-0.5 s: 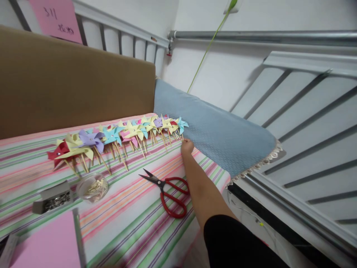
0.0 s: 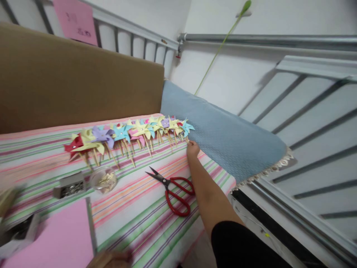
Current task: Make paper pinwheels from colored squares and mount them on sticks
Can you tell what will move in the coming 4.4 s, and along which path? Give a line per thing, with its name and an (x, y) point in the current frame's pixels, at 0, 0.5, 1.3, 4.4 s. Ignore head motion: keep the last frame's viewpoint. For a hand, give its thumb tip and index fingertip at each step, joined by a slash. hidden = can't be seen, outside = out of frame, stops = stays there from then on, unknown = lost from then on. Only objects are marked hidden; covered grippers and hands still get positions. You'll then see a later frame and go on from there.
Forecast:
right hand: (191, 140)/(193, 139) (186, 155)/(187, 156) (55, 230)/(55, 225) unknown

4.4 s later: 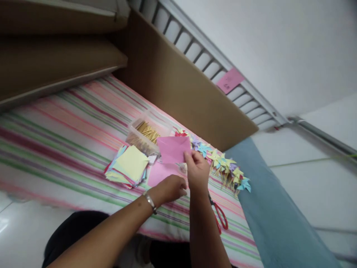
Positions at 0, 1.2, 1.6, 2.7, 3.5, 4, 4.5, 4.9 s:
pink paper square with diagonal slits: (174, 150) (179, 164) (179, 161) (182, 168) (192, 168) (181, 154) (177, 146) (177, 144)
red-handled scissors: (216, 209) (213, 205) (211, 208) (212, 184) (202, 176) (194, 177) (184, 188) (181, 189)
left hand: (187, 190)/(187, 190) (178, 162)/(181, 158) (182, 159)/(181, 154) (186, 169)/(183, 163) (193, 167)/(191, 165) (184, 156)/(178, 152) (181, 148)/(176, 145) (179, 146)/(175, 142)
right hand: (187, 152)/(183, 157) (217, 215)/(214, 210) (214, 221)/(216, 206) (208, 188)/(212, 175) (196, 173)/(198, 167) (186, 176)/(189, 166) (179, 186)/(175, 181) (175, 188)/(171, 183)

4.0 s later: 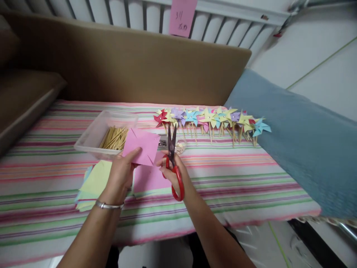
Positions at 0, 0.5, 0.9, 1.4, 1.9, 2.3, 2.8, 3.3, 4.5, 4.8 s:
pink paper square with diagonal slits: (141, 147) (129, 142) (126, 140) (130, 142) (130, 141) (129, 141) (114, 137) (154, 167) (130, 144) (127, 146)
red-handled scissors: (173, 162) (163, 181) (159, 184) (160, 183) (159, 182) (158, 181) (158, 186) (182, 163) (166, 177) (166, 181)
left hand: (144, 148)/(140, 146) (131, 143)/(130, 141) (126, 142)/(125, 138) (130, 143)/(130, 140) (130, 143)/(129, 140) (130, 143)/(129, 139) (115, 139)/(114, 135) (153, 165)/(154, 163) (135, 146)/(133, 137) (132, 147)/(132, 137)
right hand: (161, 168)/(162, 153) (152, 185)/(151, 178) (149, 189)/(149, 183) (149, 188)/(150, 183) (148, 188)/(149, 183) (147, 187)/(149, 182) (156, 192)/(148, 182) (172, 167)/(173, 156) (158, 182)/(156, 176) (158, 189)/(155, 182)

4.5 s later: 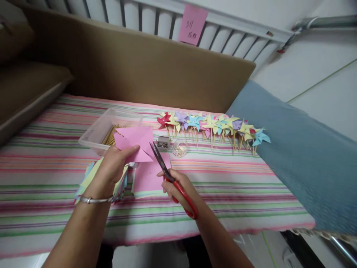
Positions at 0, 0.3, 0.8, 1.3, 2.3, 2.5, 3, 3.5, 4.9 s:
pink paper square with diagonal slits: (136, 144) (133, 145) (133, 145) (134, 146) (136, 146) (160, 170) (169, 166) (153, 152) (137, 147)
red-handled scissors: (170, 179) (170, 182) (169, 185) (168, 184) (180, 174) (190, 165) (195, 164) (188, 166) (170, 185)
left hand: (141, 145)/(139, 136) (138, 147)/(137, 137) (138, 147)/(138, 140) (139, 148)/(140, 141) (140, 150)/(141, 141) (159, 171)/(161, 167) (168, 165)/(169, 166) (157, 151)/(154, 149) (138, 149)/(137, 142)
right hand: (161, 183)/(158, 176) (160, 189)/(157, 182) (159, 192)/(156, 185) (158, 191)/(156, 185) (172, 180)/(169, 167) (181, 168)/(179, 158) (183, 168)/(185, 156) (175, 168)/(178, 156) (160, 193)/(157, 185)

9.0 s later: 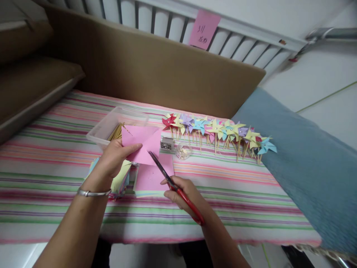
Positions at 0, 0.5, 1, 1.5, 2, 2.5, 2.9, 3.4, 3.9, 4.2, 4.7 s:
pink paper square with diagonal slits: (142, 144) (145, 147) (145, 147) (144, 147) (144, 147) (143, 147) (137, 142) (145, 142) (162, 144) (166, 151) (159, 150)
red-handled scissors: (174, 187) (174, 187) (174, 187) (173, 187) (172, 188) (171, 188) (182, 197) (220, 193) (223, 189) stops
left hand: (143, 146)/(143, 140) (145, 147)/(147, 142) (146, 148)/(147, 142) (146, 147)/(147, 142) (146, 147)/(146, 143) (145, 147)/(145, 144) (140, 144)/(138, 137) (141, 142)/(143, 137) (159, 144)/(163, 141) (169, 152)/(169, 149) (164, 153)/(159, 149)
right hand: (164, 193)/(161, 186) (163, 194)/(161, 186) (162, 193)/(160, 186) (162, 193)/(160, 186) (162, 193)/(160, 187) (168, 194)/(160, 185) (181, 202)/(176, 194) (219, 189)/(216, 180) (168, 155)/(167, 159) (172, 160)/(171, 163) (178, 159)/(177, 157)

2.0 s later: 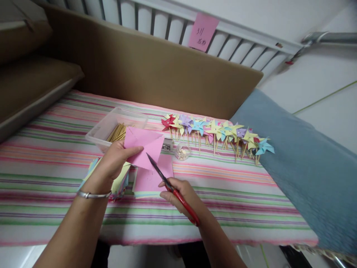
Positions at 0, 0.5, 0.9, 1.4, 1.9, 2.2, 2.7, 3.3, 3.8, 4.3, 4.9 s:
pink paper square with diagonal slits: (143, 148) (142, 148) (136, 143) (144, 142) (162, 145) (165, 152) (158, 150) (158, 151) (157, 151) (158, 150) (164, 155)
red-handled scissors: (171, 188) (171, 189) (181, 198) (219, 193) (222, 190) stops
left hand: (145, 148)/(146, 144) (144, 148)/(144, 145) (139, 145)/(137, 137) (140, 142)/(142, 138) (158, 145)/(162, 142) (168, 153)/(168, 150) (163, 153)/(158, 149) (163, 154)/(159, 155) (162, 153)/(158, 151) (162, 153)/(158, 149) (166, 158)/(164, 155)
right hand: (161, 194)/(159, 188) (167, 195)/(159, 186) (181, 202)/(175, 195) (218, 190)/(215, 181) (168, 155)/(166, 160) (171, 160)/(170, 164) (177, 159)/(176, 158) (166, 166)/(161, 160) (163, 167)/(158, 165) (163, 167)/(159, 166) (167, 165)/(165, 167)

